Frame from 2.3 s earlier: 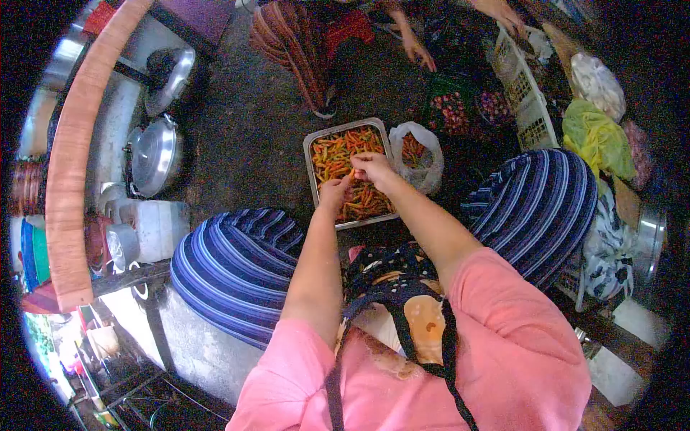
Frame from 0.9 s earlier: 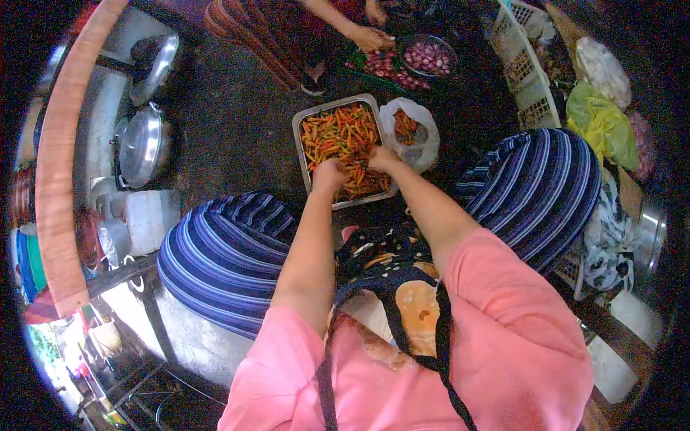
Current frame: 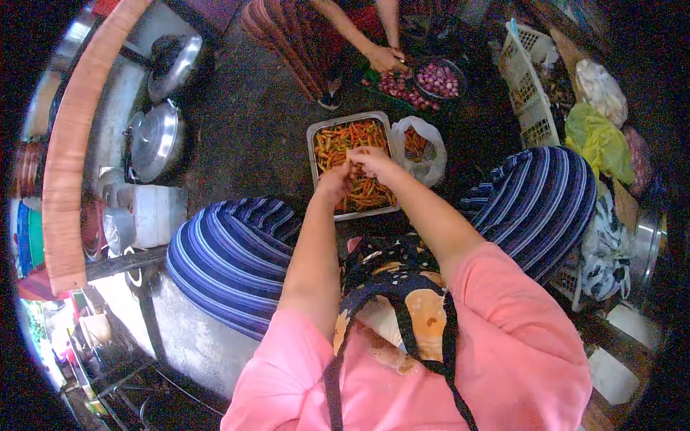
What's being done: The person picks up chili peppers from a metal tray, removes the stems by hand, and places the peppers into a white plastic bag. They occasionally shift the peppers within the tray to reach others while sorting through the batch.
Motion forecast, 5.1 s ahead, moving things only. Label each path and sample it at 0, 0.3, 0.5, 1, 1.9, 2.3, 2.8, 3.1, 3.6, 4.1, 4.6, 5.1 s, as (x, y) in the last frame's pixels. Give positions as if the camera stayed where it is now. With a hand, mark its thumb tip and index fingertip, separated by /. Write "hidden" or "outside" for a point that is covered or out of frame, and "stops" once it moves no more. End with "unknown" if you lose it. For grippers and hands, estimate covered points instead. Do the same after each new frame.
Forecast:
small handful of orange chili peppers: (351, 159) (354, 160) (359, 161) (384, 169) (357, 159) (353, 150) (356, 149) (356, 146) (355, 145) (352, 141) (354, 145) (413, 135)
left hand: (347, 161)/(353, 168) (351, 159)/(354, 166) (358, 165)/(356, 170) (348, 165)/(344, 167) (353, 165)/(348, 162) (354, 153)/(352, 152) (351, 150)/(350, 143) (343, 146)/(341, 144) (343, 147)/(345, 144) (341, 141)/(342, 140) (340, 147)/(338, 147) (330, 150)/(330, 153)
right hand: (348, 154)/(351, 155) (353, 151)/(357, 154) (357, 151)/(359, 157) (382, 173)/(386, 168) (354, 158)/(359, 159) (348, 147)/(352, 149) (358, 153)/(362, 153) (354, 148)/(358, 145) (353, 150)/(359, 154) (345, 153)/(353, 147) (349, 156)/(357, 147) (404, 135)/(410, 138)

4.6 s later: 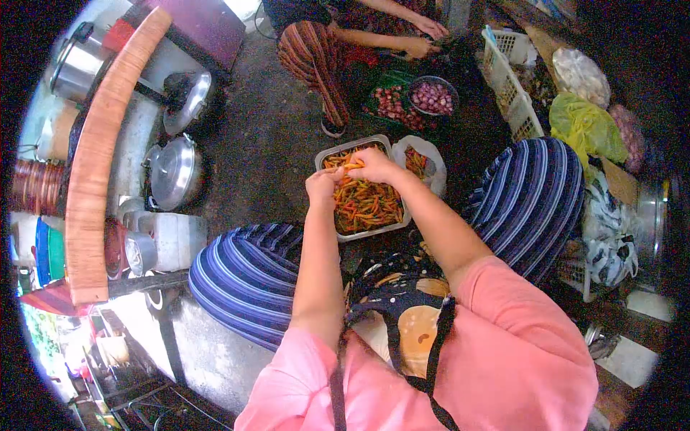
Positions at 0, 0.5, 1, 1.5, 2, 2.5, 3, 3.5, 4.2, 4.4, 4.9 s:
small handful of orange chili peppers: (353, 165) (409, 152) hidden hidden hidden hidden hidden hidden hidden hidden hidden
orange chili pepper: hidden hidden (341, 181) (346, 180) (344, 179) (339, 179) (366, 158) (369, 158) (373, 158) (367, 164) (336, 129)
left hand: (340, 168)/(338, 169) (331, 171)/(331, 174) (337, 170)/(339, 166) (341, 179)/(341, 177) (339, 173)/(339, 175) (334, 174)/(337, 175) (342, 182)/(334, 162) (538, 252)/(570, 232) (435, 343)/(471, 319) (384, 333)/(408, 313) (290, 181)/(295, 157)
right hand: (348, 176)/(355, 167) (400, 153)/(407, 155) (345, 186)/(351, 180) (351, 184)/(357, 179) (347, 184)/(351, 180) (348, 179)/(349, 174) (363, 162)/(366, 158) (394, 167)/(398, 164) (369, 164)/(375, 156) (366, 166)/(370, 160) (340, 137)/(342, 132)

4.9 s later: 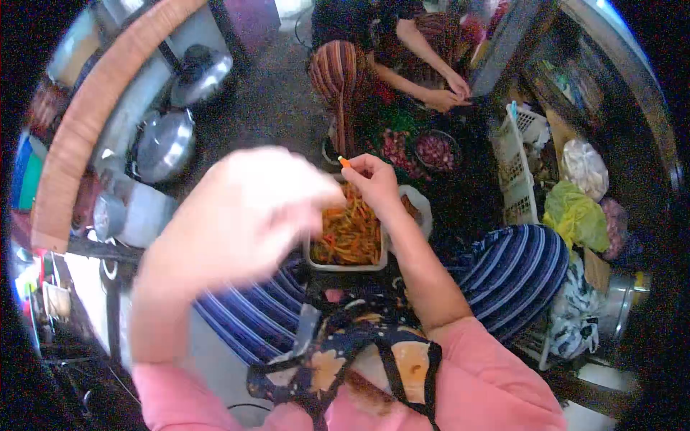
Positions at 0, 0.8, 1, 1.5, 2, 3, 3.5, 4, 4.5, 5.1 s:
orange chili pepper: (345, 163) (330, 163) (330, 166) (331, 166) (378, 195) hidden hidden hidden hidden hidden
left hand: (314, 220)/(324, 196) (325, 161)/(319, 158) (323, 160)/(323, 160) (322, 157)/(321, 163) (315, 173)/(319, 166) (309, 216)/(322, 188) (307, 211)/(314, 184) (305, 225)/(311, 198) (308, 228)/(315, 200) (300, 228)/(304, 204)
right hand: (347, 172)/(350, 167) (329, 171)/(336, 166) (329, 174)/(335, 167) (331, 177)/(335, 170) (374, 185)/(371, 181) (394, 184)/(405, 179) (361, 174)/(368, 161) (374, 270)/(376, 263) (374, 260)/(378, 257) (389, 245)/(393, 242)

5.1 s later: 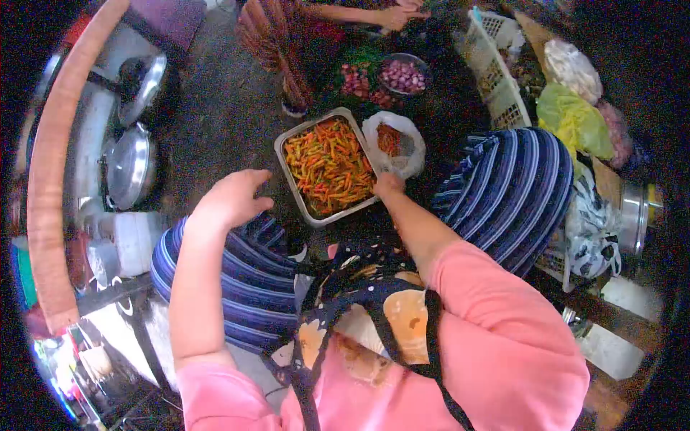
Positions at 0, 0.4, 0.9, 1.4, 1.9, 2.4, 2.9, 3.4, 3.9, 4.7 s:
bunch of yellow and orange chili peppers: hidden hidden hidden (335, 167) (292, 140) (272, 128) (264, 126) (261, 125) (270, 131) (269, 135)
left hand: (267, 203)/(266, 174) (274, 203)/(274, 174) (287, 194)/(285, 177) (278, 179)/(271, 161) (303, 164)/(283, 142) (285, 118)/(295, 135) (277, 114)/(284, 128) (274, 118)/(278, 131) (278, 124)/(284, 135) (276, 123)/(282, 142)
right hand: (377, 186)/(381, 181) (348, 182)/(361, 168) (342, 184)/(351, 172) (333, 174)/(337, 168) (298, 132)/(295, 130) (283, 135)/(277, 128) (287, 113)/(290, 90) (284, 113)/(289, 102) (286, 115)/(288, 97) (281, 118)/(287, 95)

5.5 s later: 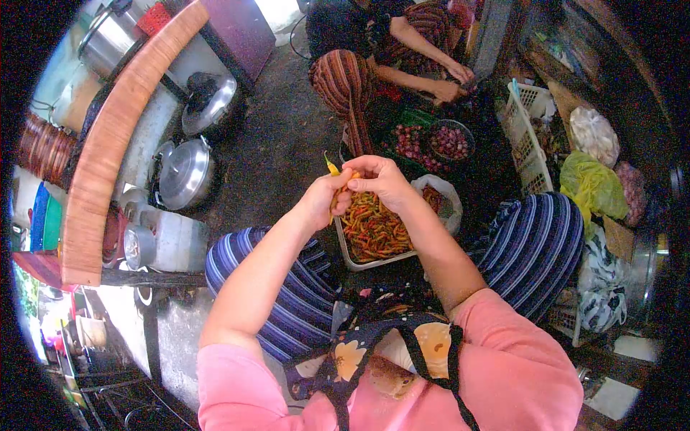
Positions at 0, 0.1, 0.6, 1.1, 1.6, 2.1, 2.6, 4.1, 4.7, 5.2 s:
bunch of yellow and orange chili peppers: (340, 181) (338, 181) (346, 184) (347, 180) (349, 184) (358, 181) (347, 174) (340, 184) (368, 167) (372, 157)
left hand: (347, 168)/(350, 181) (345, 167)/(353, 179) (355, 180)/(352, 197) (352, 186)/(344, 197) (356, 187)/(348, 194) (356, 189)/(351, 190) (344, 179)/(340, 183) (338, 172)/(333, 173) (346, 195)/(338, 177) (461, 400)/(558, 392)
right hand: (350, 185)/(344, 167) (352, 177)/(348, 164) (350, 171)/(349, 168) (405, 166)/(411, 167) (354, 178)/(352, 171) (364, 173)/(367, 163) (372, 181)/(369, 169) (336, 192)/(341, 184) (362, 176)/(361, 166) (371, 164)/(371, 159)

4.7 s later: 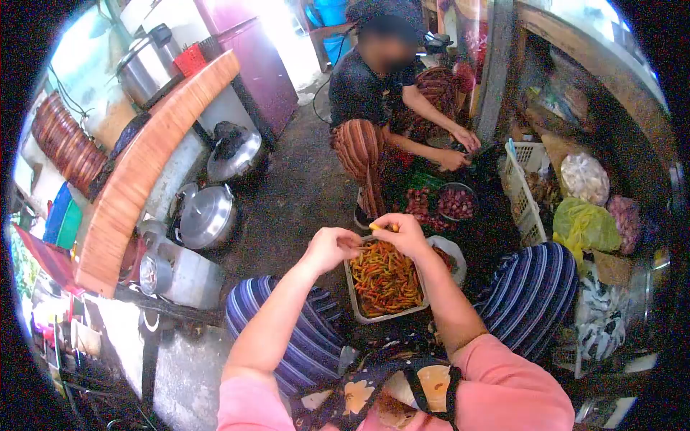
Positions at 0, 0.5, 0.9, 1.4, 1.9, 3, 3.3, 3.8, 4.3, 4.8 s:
bunch of yellow and orange chili peppers: (378, 227) (382, 219) (377, 215) (397, 220) (406, 217) (398, 227) (424, 244) hidden hidden hidden
left hand: (360, 250)/(353, 235) (428, 352)/(418, 266) (380, 363)/(393, 302) (416, 377)/(450, 324) (434, 373)/(476, 323) (379, 389)/(417, 354) (377, 386)/(418, 354) (327, 253)/(339, 235) (335, 275)/(342, 258) (333, 280)/(339, 263)
right hand: (373, 234)/(373, 226) (381, 225)/(381, 221) (377, 220)/(376, 217) (399, 213)/(389, 206) (407, 209)/(398, 204) (394, 218)/(386, 210) (426, 228)/(420, 231) (438, 246)/(430, 246) (402, 302)/(403, 291) (408, 301)/(407, 289)

